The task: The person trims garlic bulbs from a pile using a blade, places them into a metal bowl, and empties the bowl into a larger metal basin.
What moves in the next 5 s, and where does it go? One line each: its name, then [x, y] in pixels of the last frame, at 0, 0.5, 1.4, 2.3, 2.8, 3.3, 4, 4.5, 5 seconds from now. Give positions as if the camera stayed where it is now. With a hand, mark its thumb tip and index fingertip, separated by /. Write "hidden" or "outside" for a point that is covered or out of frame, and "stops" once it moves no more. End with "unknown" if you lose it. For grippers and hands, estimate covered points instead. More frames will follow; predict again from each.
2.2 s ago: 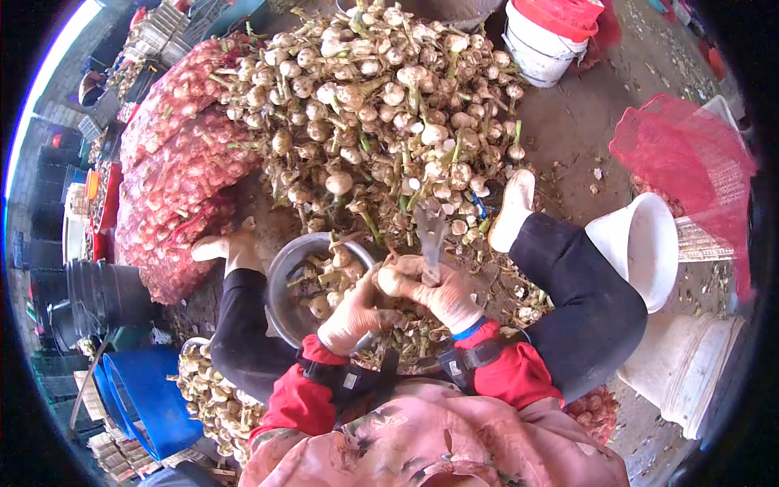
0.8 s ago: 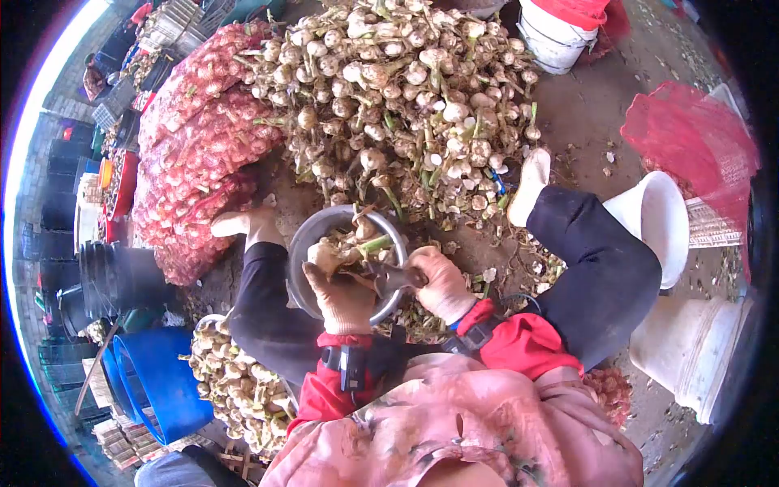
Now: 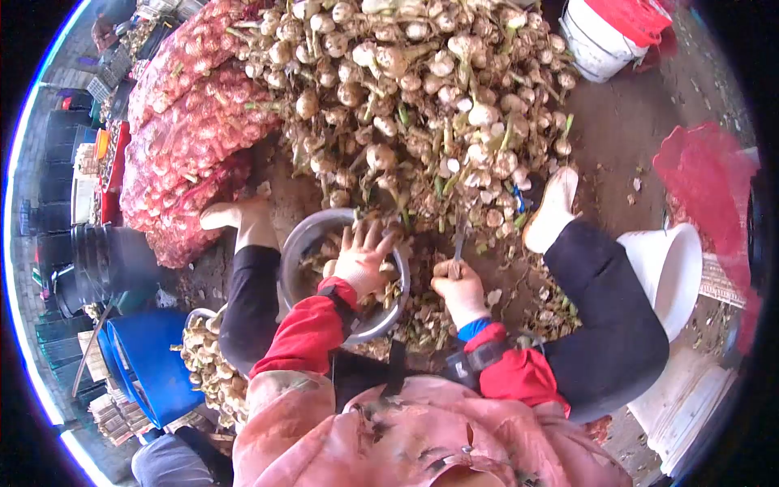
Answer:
wide metal trimming blade: [459, 243] [477, 241] [455, 304] [428, 305] [472, 248] [465, 241] [402, 311] [431, 279] [405, 303]
garlic bulb with stalk: [380, 157] [382, 152] [399, 309] [331, 318] [350, 285] hidden hidden hidden hidden
garlic bulb with stalk: hidden hidden [386, 173] [386, 173] [386, 173] [384, 164] [406, 300] [396, 337] [336, 289]
left hand: [390, 270]/[391, 232] [383, 169]/[368, 170] [420, 322]/[402, 274] [340, 314]/[346, 274] [361, 287]/[343, 258] [394, 178]/[373, 167] [424, 332]/[401, 266] [419, 342]/[386, 289] [310, 297]/[347, 256]
right hand: [435, 280]/[437, 272] [443, 271]/[448, 265] [428, 311]/[431, 293] [424, 303]/[423, 299] [450, 277]/[453, 271] [438, 268]/[441, 260] [443, 306]/[438, 300] [446, 297]/[447, 287] [412, 305]/[418, 290]

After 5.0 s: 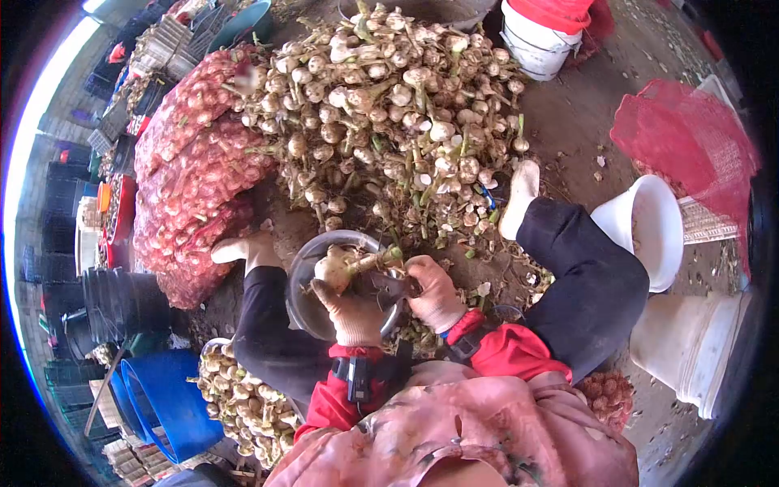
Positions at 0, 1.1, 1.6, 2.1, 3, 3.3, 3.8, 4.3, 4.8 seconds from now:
wide metal trimming blade: [393, 286] [450, 235] [378, 295] [426, 268] [431, 242] [434, 240] [371, 291] [455, 252] [403, 271]
garlic bulb with stalk: [381, 208] [393, 194] [383, 269] [330, 271] hidden hidden hidden hidden hidden
garlic bulb with stalk: [315, 192] [315, 192] [315, 192] [315, 192] [311, 195] [322, 190] [376, 267] [351, 293] [338, 270]
left hand: [313, 283]/[341, 252] [396, 203]/[387, 192] [406, 289]/[383, 257] [335, 267]/[345, 248] [321, 201]/[311, 202] [335, 192]/[320, 185] [390, 284]/[368, 249] [369, 305]/[338, 271] [322, 282]/[344, 257]
right hand: [400, 288]/[402, 273] [432, 258]/[435, 250] [413, 290]/[409, 279] [418, 271]/[423, 262] [420, 275]/[422, 267] [420, 270]/[422, 262] [407, 286]/[404, 278] [452, 263]/[454, 267] [402, 276]/[403, 271]

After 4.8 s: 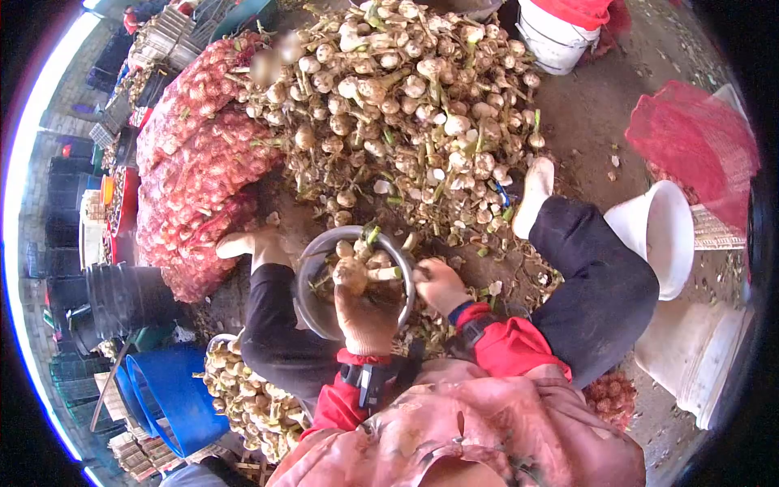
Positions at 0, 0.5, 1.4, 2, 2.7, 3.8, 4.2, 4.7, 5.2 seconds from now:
wide metal trimming blade: [416, 272] [452, 243] [416, 266] [468, 254] [447, 267] [434, 223] [396, 298] [462, 234] [426, 281]
garlic bulb with stalk: hidden hidden [367, 256] [379, 300] [340, 287] hidden hidden hidden hidden
garlic bulb with stalk: [342, 217] [342, 217] [342, 217] [342, 217] [342, 217] [389, 278] [380, 287] [365, 308] [345, 284]
left hand: [334, 288]/[357, 260] [295, 251]/[298, 237] [381, 263]/[367, 240] [402, 309]/[378, 279] [347, 289]/[335, 268] [395, 275]/[388, 261] [402, 311]/[382, 275] [375, 317]/[350, 282] [339, 295]/[348, 274]
right hand: [416, 277]/[416, 272] [435, 278]/[436, 271] [415, 271]/[414, 262] [456, 263]/[458, 263] [436, 281]/[435, 276] [406, 271]/[402, 259] [417, 299]/[412, 289] [455, 258]/[456, 255] [426, 288]/[424, 284]

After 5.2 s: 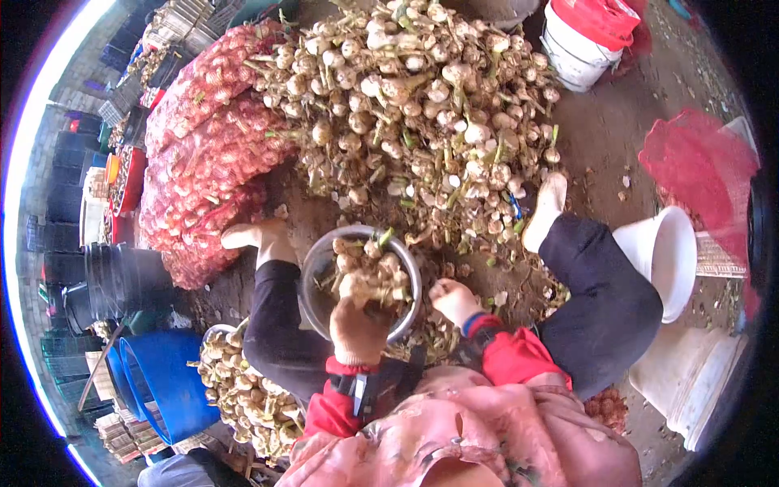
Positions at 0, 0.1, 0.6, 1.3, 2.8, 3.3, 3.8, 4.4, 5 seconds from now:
wide metal trimming blade: [435, 287] [453, 271] [452, 249] [487, 232] [440, 291] [477, 246] [510, 228] [461, 289] [486, 280]
garlic bulb with stalk: [358, 195] [358, 195] [352, 198] [420, 259] [352, 290] hidden hidden hidden hidden
garlic bulb with stalk: hidden hidden hidden hidden hidden [393, 180] [434, 216] [406, 296] [411, 320]
left hand: [353, 298]/[363, 277] [349, 291]/[347, 275] [365, 204]/[360, 197] [428, 268]/[427, 248] [336, 301]/[362, 266] [407, 183]/[395, 181] [432, 238]/[425, 227] [425, 318]/[405, 265] [412, 322]/[397, 286]
right hand: [434, 294]/[433, 290] [442, 288]/[442, 284] [438, 276]/[439, 269] [439, 272]/[436, 250] [435, 294]/[436, 290] [454, 270]/[458, 262] [467, 245]/[471, 235] [445, 299]/[440, 287] [472, 287]/[471, 283]

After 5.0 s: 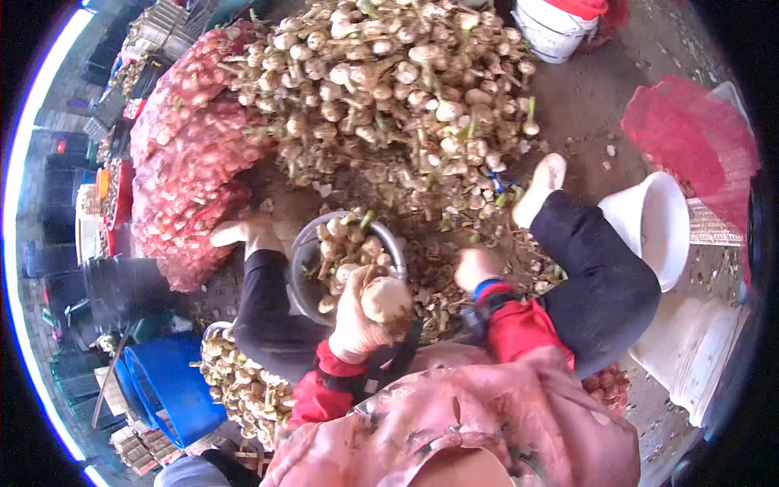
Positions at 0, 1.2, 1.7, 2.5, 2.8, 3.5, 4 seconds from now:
wide metal trimming blade: [469, 256] [460, 254] [465, 217] [427, 237] [386, 283] [473, 235] [393, 272]
garlic bulb with stalk: [386, 298] [329, 271] hidden hidden hidden hidden hidden
garlic bulb with stalk: hidden hidden [397, 165] [380, 265] [368, 275] [368, 298] [334, 257]
left hand: [387, 300]/[371, 266] [357, 282]/[328, 248] [405, 163]/[399, 168] [403, 286]/[409, 259] [389, 301]/[373, 255] [376, 292]/[365, 265] [310, 268]/[347, 234]
right hand: [454, 263]/[454, 259] [446, 271]/[445, 266] [443, 242]/[445, 235] [408, 276]/[397, 251] [412, 283]/[404, 273] [457, 244]/[460, 245] [406, 274]/[401, 260]

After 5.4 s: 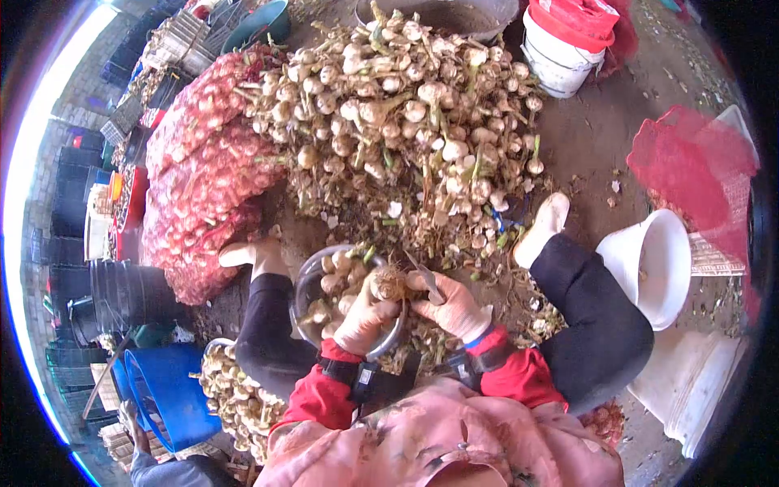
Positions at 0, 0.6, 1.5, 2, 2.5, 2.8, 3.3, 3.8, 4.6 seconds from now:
wide metal trimming blade: [424, 276] [380, 324] [411, 311] [474, 277] [502, 255] [553, 249] [540, 245] [409, 304] [460, 275]
garlic bulb with stalk: [387, 284] [380, 310] [353, 301] [323, 283] hidden hidden hidden hidden hidden
garlic bulb with stalk: hidden hidden hidden hidden [455, 190] [455, 190] [442, 219] [400, 288] [360, 320]
left hand: [397, 307]/[397, 273] [399, 338]/[379, 294] [333, 308]/[360, 284] [336, 290]/[333, 274] [462, 231]/[447, 201] [443, 322]/[456, 303] [445, 241]/[442, 225] [419, 312]/[405, 273] [371, 346]/[364, 290]
right hand: [416, 307]/[412, 283] [412, 322]/[409, 313] [416, 321]/[412, 311] [452, 286]/[454, 281] [468, 268]/[471, 266] [505, 248]/[510, 247] [495, 253]/[499, 249] [433, 308]/[427, 297] [454, 281]/[457, 276]

